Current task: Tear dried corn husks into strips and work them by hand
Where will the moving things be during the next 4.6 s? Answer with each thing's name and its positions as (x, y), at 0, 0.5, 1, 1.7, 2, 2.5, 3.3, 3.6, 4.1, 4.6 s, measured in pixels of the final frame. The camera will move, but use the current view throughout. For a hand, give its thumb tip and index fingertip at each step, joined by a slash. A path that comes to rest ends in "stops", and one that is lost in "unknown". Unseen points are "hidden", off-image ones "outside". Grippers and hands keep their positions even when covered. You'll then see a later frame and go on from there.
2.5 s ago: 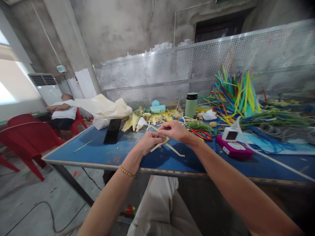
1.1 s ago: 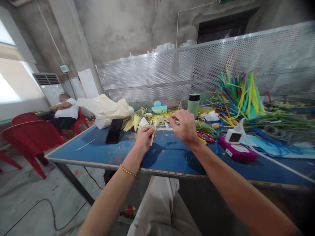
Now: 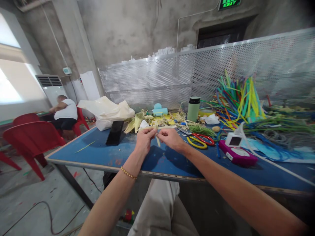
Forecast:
knotted pale corn husk strips: (157, 133) (155, 132) (158, 131) (159, 132) (159, 132) (161, 133) (162, 133) (162, 133) (164, 137) (165, 137)
left hand: (158, 130)/(156, 132) (156, 128)/(154, 131) (159, 130)/(159, 133) (161, 132)/(158, 130) (161, 132)/(159, 131) (163, 132)/(161, 133) (164, 133)/(162, 134) (164, 134)/(163, 135) (168, 139)/(165, 142) (168, 138)/(165, 139)
right hand: (158, 135)/(161, 141) (157, 135)/(159, 141) (161, 131)/(160, 133) (162, 130)/(162, 132) (162, 130)/(162, 133) (162, 128)/(163, 130) (163, 128)/(167, 131) (164, 127)/(167, 130) (164, 127)/(164, 131) (164, 131)/(164, 134)

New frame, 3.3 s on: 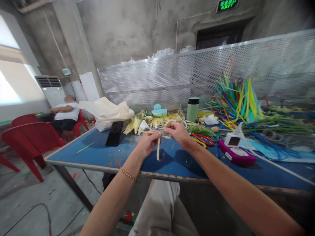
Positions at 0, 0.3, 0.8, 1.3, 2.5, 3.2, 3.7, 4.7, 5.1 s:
knotted pale corn husk strips: (161, 134) (161, 133) (164, 138) (165, 137) (162, 135) (155, 132) (156, 133) (156, 130) (158, 130)
left hand: (164, 133)/(162, 135) (164, 134)/(163, 135) (168, 139)/(165, 142) (167, 138)/(164, 139) (163, 135)/(161, 136) (157, 130)/(154, 131) (158, 131)/(155, 132) (156, 129)/(156, 129) (161, 131)/(158, 130)
right hand: (162, 128)/(166, 131) (163, 128)/(166, 131) (164, 128)/(164, 132) (163, 131)/(164, 134) (164, 133)/(163, 135) (159, 133)/(163, 139) (158, 135)/(161, 140) (157, 132)/(159, 134) (159, 132)/(160, 134)

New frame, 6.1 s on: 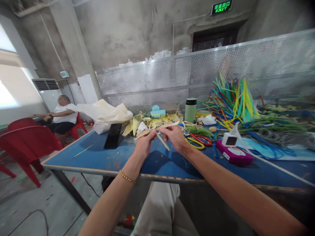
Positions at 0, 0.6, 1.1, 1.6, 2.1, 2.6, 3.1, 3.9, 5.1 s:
knotted pale corn husk strips: (157, 131) (161, 136) (161, 136) (162, 137) (159, 137) (159, 136) (162, 139) (163, 141) (154, 132)
left hand: (157, 131)/(157, 133) (163, 136)/(163, 139) (162, 136)/(162, 136) (163, 137)/(163, 137) (162, 135)/(159, 136) (163, 136)/(160, 136) (165, 140)/(163, 139) (167, 144)/(165, 144) (154, 130)/(152, 130)
right hand: (159, 128)/(162, 134) (160, 130)/(161, 133) (159, 129)/(163, 134) (162, 127)/(163, 130) (164, 126)/(161, 121) (161, 132)/(161, 135) (160, 136)/(162, 138) (159, 138)/(160, 140) (155, 132)/(157, 133)

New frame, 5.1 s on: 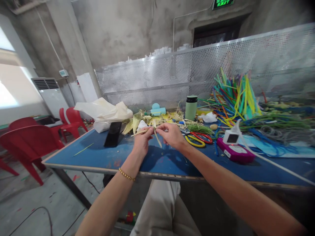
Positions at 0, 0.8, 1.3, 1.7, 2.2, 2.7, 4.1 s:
left hand: (154, 128)/(153, 128) (155, 128)/(155, 126) (156, 128)/(154, 129) (155, 129)/(152, 130) (158, 130)/(155, 128) (158, 129)/(155, 131) (159, 131)/(157, 134)

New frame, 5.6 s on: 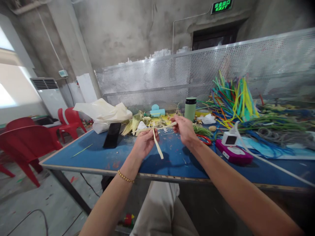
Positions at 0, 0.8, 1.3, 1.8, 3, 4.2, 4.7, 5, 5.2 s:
knotted pale corn husk strips: (155, 130) (159, 132) (165, 131) (165, 130) (169, 132) (169, 134) (169, 133) (168, 131) (167, 131)
left hand: (156, 130)/(156, 132) (161, 132)/(159, 139) (164, 130)/(163, 134) (167, 130)/(163, 135) (171, 134)/(172, 135) (172, 136)/(170, 136) (171, 135)/(171, 133) (170, 133)/(170, 131) (167, 131)/(166, 130)
right hand: (173, 114)/(171, 121) (161, 124)/(162, 123) (161, 124)/(161, 126) (167, 128)/(166, 130) (169, 126)/(171, 128) (167, 127)/(172, 130) (171, 123)/(176, 128) (173, 122)/(177, 126) (177, 123)/(178, 124)

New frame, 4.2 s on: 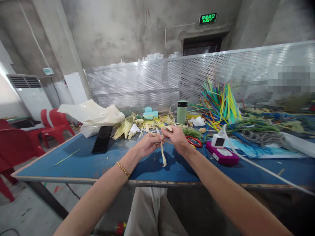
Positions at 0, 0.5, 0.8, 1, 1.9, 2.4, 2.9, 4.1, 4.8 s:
knotted pale corn husk strips: (162, 137) (162, 136) (160, 134) (159, 134) (162, 138) (163, 140) (163, 140) (161, 137) (154, 131)
left hand: (164, 139)/(163, 139) (164, 138)/(164, 136) (162, 135)/(162, 134) (160, 133)/(159, 133) (164, 137)/(162, 140) (166, 140)/(162, 142) (167, 142)/(163, 145) (164, 139)/(161, 140) (154, 129)/(152, 129)
right hand: (159, 130)/(164, 133) (164, 126)/(168, 131) (165, 125)/(169, 129) (169, 126)/(170, 126) (161, 132)/(164, 135) (160, 133)/(163, 136) (160, 134)/(162, 137) (159, 131)/(164, 135) (159, 129)/(161, 135)

